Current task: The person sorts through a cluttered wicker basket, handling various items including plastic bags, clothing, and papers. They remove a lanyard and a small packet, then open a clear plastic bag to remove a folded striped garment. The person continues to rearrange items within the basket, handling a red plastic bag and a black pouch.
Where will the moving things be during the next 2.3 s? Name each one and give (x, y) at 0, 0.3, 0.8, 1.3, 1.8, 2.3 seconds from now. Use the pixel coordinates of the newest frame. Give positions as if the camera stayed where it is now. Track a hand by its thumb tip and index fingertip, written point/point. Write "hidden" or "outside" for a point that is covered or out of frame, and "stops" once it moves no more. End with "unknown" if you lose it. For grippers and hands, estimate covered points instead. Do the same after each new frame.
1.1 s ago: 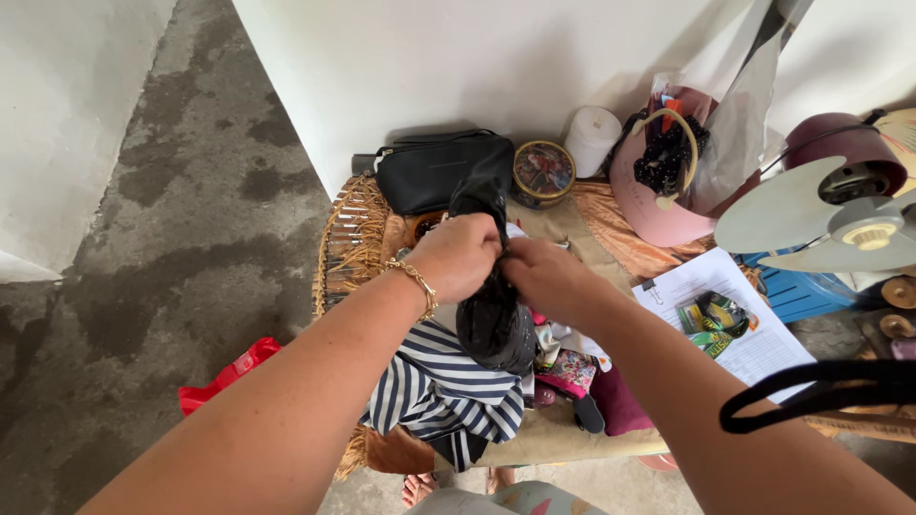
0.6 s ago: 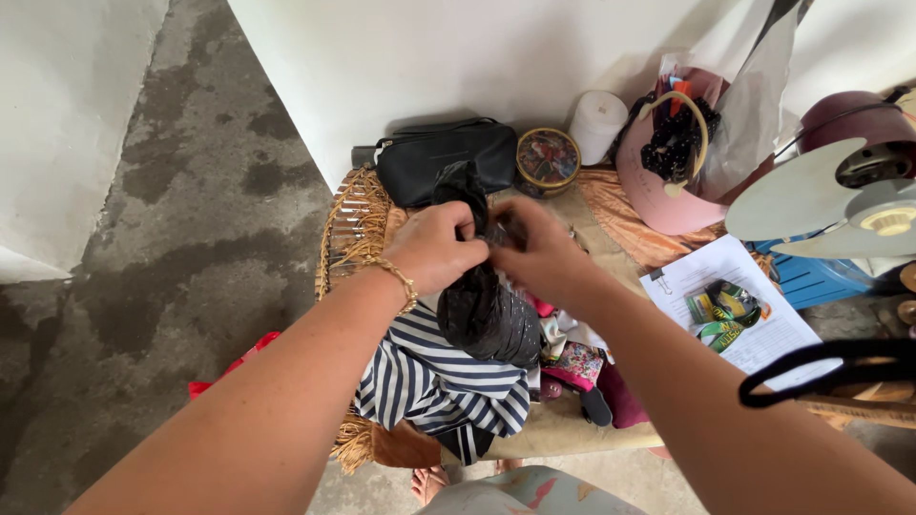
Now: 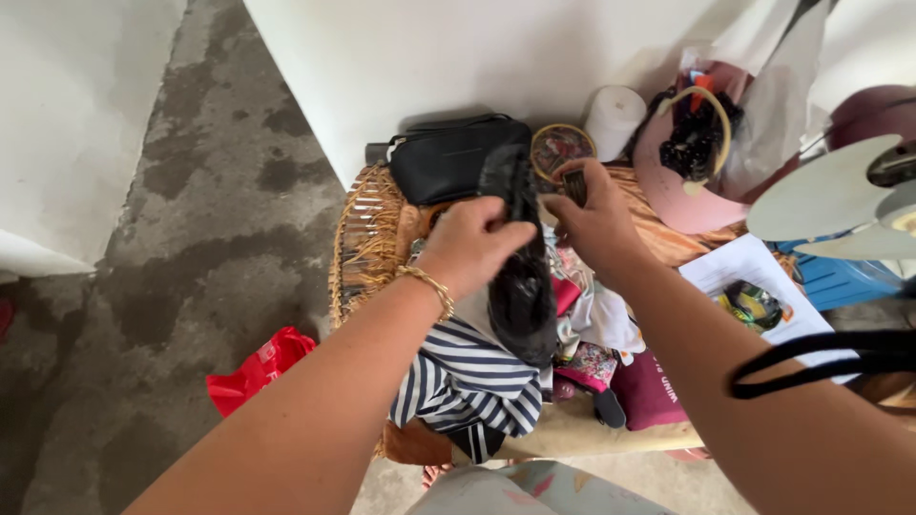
black plastic bag package: (521, 279) (522, 277) (544, 268) (488, 291) (475, 306) (469, 307)
small metallic tool: (574, 186) (583, 193) (596, 204) (536, 223) (507, 237) hidden
left hand: (521, 235)/(500, 243) (503, 236)/(491, 236) (519, 215)/(512, 178) (488, 287)/(464, 243) (461, 247)/(439, 261) (428, 286)/(435, 296)
right hand: (546, 199)/(558, 179) (541, 235)/(551, 193) (580, 227)/(582, 199) (522, 242)/(523, 221) (498, 257)/(489, 245) (551, 277)/(552, 287)

